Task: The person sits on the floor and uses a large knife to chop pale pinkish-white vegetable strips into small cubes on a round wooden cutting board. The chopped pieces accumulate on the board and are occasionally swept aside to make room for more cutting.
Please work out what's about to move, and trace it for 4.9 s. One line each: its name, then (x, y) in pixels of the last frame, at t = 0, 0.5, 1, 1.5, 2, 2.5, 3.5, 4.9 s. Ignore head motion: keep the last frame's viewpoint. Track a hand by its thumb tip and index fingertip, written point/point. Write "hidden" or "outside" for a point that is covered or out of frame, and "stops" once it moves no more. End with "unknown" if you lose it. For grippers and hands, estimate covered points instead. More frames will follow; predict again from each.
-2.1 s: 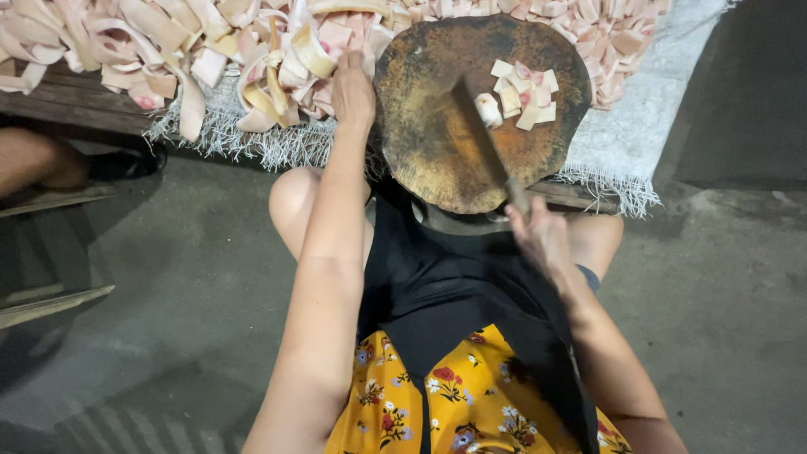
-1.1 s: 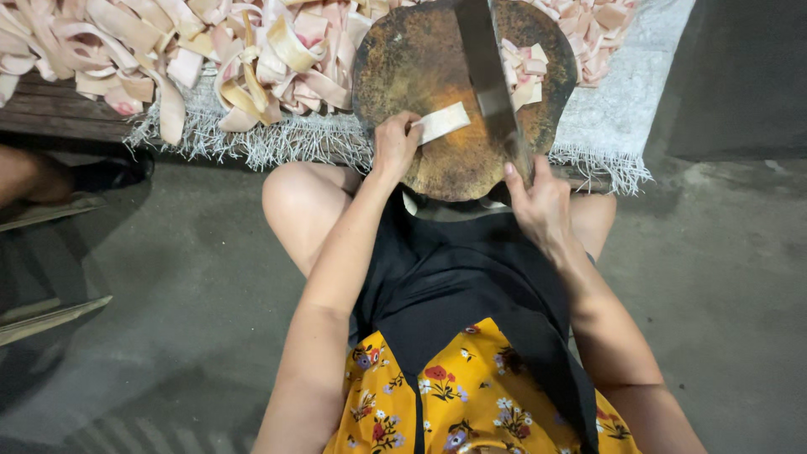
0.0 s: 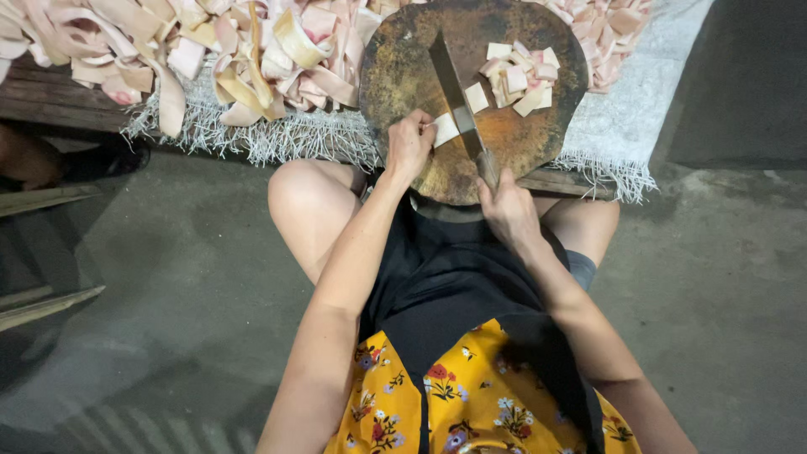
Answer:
large cleaver with wooden handle: (459, 106) (475, 85) (476, 83) (468, 123) (512, 104) (509, 99) (513, 67) (538, 60)
short whitish strip: (448, 126) (449, 125) (448, 122) (472, 93) hidden hidden hidden hidden
long pale pink strip: hidden hidden (331, 81) (331, 75) (325, 62) (452, 118) (440, 122) (445, 122)
left hand: (431, 123)/(428, 119) (435, 124)/(434, 121) (421, 115)/(423, 110) (349, 75)/(337, 77) (343, 69)/(335, 55) (424, 143)/(423, 126) (415, 132)/(407, 125) (437, 131)/(426, 125)
right hand: (477, 172)/(498, 171) (484, 169)/(504, 160) (496, 170)/(508, 168) (499, 188)/(517, 186) (522, 175)/(541, 174) (520, 171)/(537, 173) (523, 145)/(537, 149) (523, 154)/(537, 151)

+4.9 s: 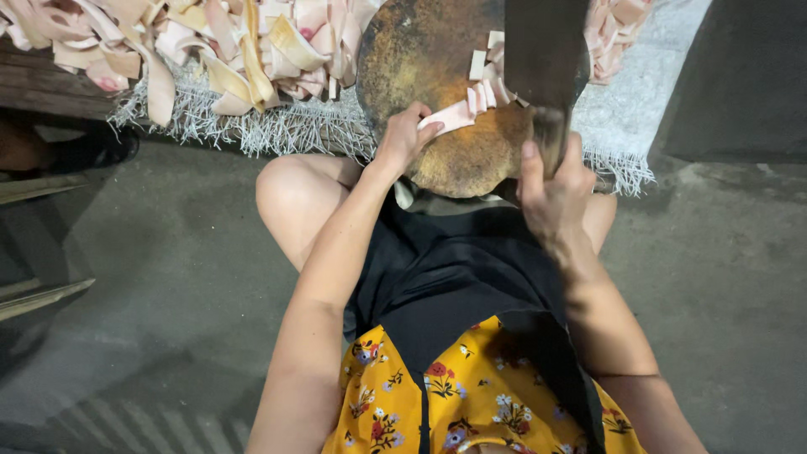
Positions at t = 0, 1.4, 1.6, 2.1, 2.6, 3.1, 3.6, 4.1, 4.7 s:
large cleaver with wooden handle: (546, 57) (489, 73) (454, 99) (447, 91) (475, 87) (487, 111) (511, 90) (509, 85) (472, 88)
long curved yellowish strip: (295, 47) (295, 47) (295, 47) (295, 47) (295, 47) (287, 55) (297, 8) (474, 122) (449, 119)
left hand: (439, 127)/(428, 121) (427, 124)/(422, 116) (426, 123)/(420, 116) (420, 117)/(418, 113) (401, 107)/(400, 90) (307, 85)/(285, 41) (298, 1)/outside (418, 121)/(415, 107) (406, 125)/(401, 120)
right hand: (528, 153)/(541, 149) (492, 160)/(514, 145) (473, 171)/(493, 169) (471, 172)/(491, 160) (497, 179)/(512, 167) (515, 182)/(531, 183) (520, 163)/(541, 158) (518, 157)/(535, 161) (490, 157)/(512, 155)

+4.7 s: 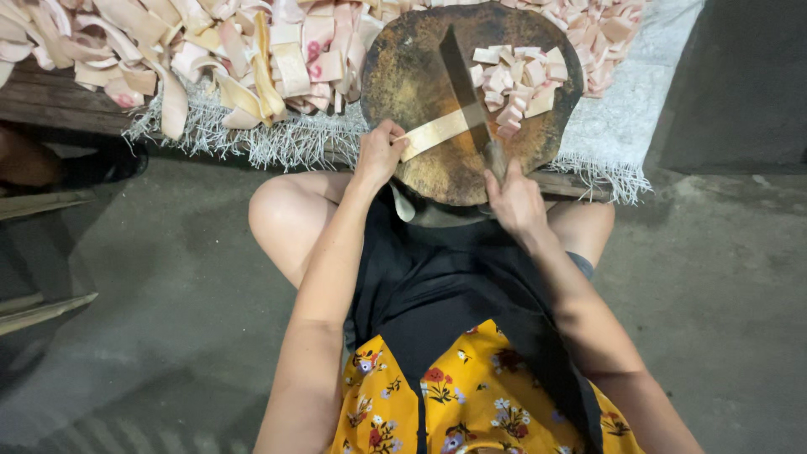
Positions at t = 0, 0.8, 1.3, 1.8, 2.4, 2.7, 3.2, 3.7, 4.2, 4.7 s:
large cleaver with wooden handle: (467, 101) (477, 96) (455, 109) (459, 89) (489, 76) (447, 114) (474, 87) (459, 108) (433, 115) (476, 79)
left hand: (404, 137)/(399, 133) (409, 132)/(406, 128) (414, 130)/(411, 126) (422, 129)/(418, 124) (424, 129)/(422, 125) (422, 125)/(422, 125) (421, 125)/(420, 123) (422, 125)/(423, 121) (414, 121)/(414, 117) (413, 118)/(410, 105)
right hand: (486, 167)/(508, 165) (497, 162)/(515, 161) (477, 175)/(498, 171) (475, 169)/(494, 156) (503, 165)/(519, 158) (474, 179)/(496, 177) (496, 166)/(515, 166) (485, 172)/(501, 174) (463, 182)/(485, 177) (494, 168)/(509, 161)

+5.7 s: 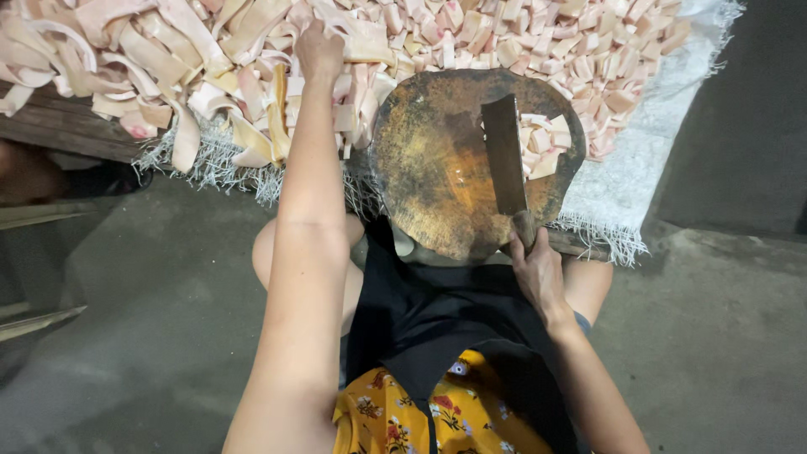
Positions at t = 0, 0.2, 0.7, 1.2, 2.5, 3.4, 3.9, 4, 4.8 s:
large cleaver with wooden handle: (506, 165) (507, 165) (505, 160) (498, 159) (510, 162) (512, 141) (521, 133) (543, 136) (512, 134)
wide pinkish-white strip: (362, 43) (362, 33) (452, 170) (456, 164) (470, 163) (458, 171) (456, 162) stops
tapered cream-colored strip: (362, 52) (363, 42) (428, 195) (420, 196) (410, 152) stops
left hand: (335, 31)/(322, 20) (341, 10)/(349, 14) (415, 171)/(422, 160) (418, 151)/(412, 141) (437, 172)/(437, 163) (426, 176)/(418, 168) stops
right hand: (513, 235)/(530, 236) (515, 235)/(531, 233) (512, 230)/(532, 223) (512, 229)/(528, 230) (523, 233)/(542, 232) (511, 217)/(528, 209) (527, 213)/(540, 209) (537, 216)/(552, 211) (507, 212)/(523, 204)

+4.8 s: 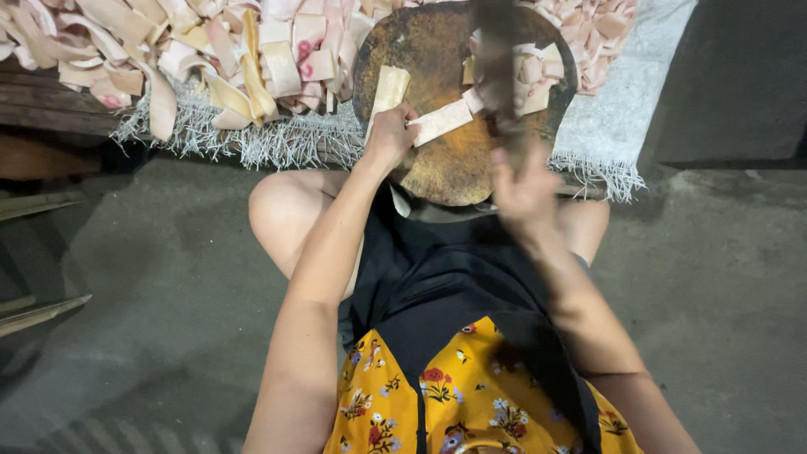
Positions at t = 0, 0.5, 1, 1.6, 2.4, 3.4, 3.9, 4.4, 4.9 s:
large cleaver with wooden handle: (498, 73) (538, 62) (482, 104) (463, 103) (445, 111) (537, 123) (526, 125) (468, 124) (492, 110)
tapered cream-colored strip: (387, 96) (387, 96) (387, 96) (387, 96) (387, 96) (387, 96) (387, 96) (399, 98) (440, 124)
left hand: (417, 128)/(412, 122) (422, 124)/(419, 117) (424, 123)/(422, 116) (431, 122)/(425, 118) (427, 122)/(423, 119) (446, 89)/(467, 52) (453, 62)/(456, 61) (389, 129)/(382, 102) (413, 129)/(413, 122)
right hand: (497, 157)/(514, 149) (531, 152)/(544, 152) (500, 173)/(515, 172) (485, 177)/(499, 179) (466, 179)/(486, 178) (534, 206)/(538, 214) (528, 211)/(533, 211) (494, 187)/(512, 182) (507, 181)/(520, 183)

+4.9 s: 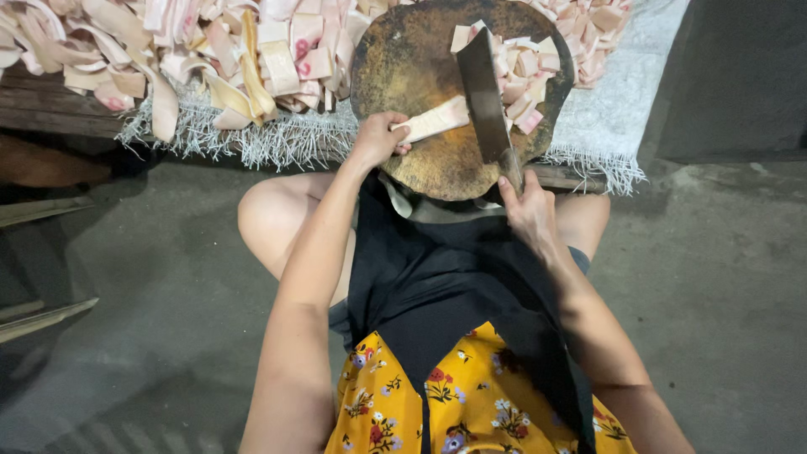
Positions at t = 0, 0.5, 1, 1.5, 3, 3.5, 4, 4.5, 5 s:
large cleaver with wooden handle: (485, 106) (464, 86) (492, 63) (455, 88) (480, 76) (447, 99) (447, 89) (475, 72) (444, 100)
left hand: (408, 127)/(408, 120) (401, 138)/(393, 135) (399, 136)/(392, 134) (401, 135)/(393, 133) (404, 129)/(405, 125) (411, 126)/(406, 123) (418, 128)/(414, 126) (413, 114)/(414, 112) (426, 137)/(417, 128)
right hand: (502, 178)/(516, 179) (483, 166)/(501, 155) (505, 150)/(520, 144) (484, 163)/(501, 160) (497, 153)/(516, 147) (472, 173)/(491, 169) (467, 165)/(484, 153) (487, 164)/(502, 155) (470, 170)/(478, 165)

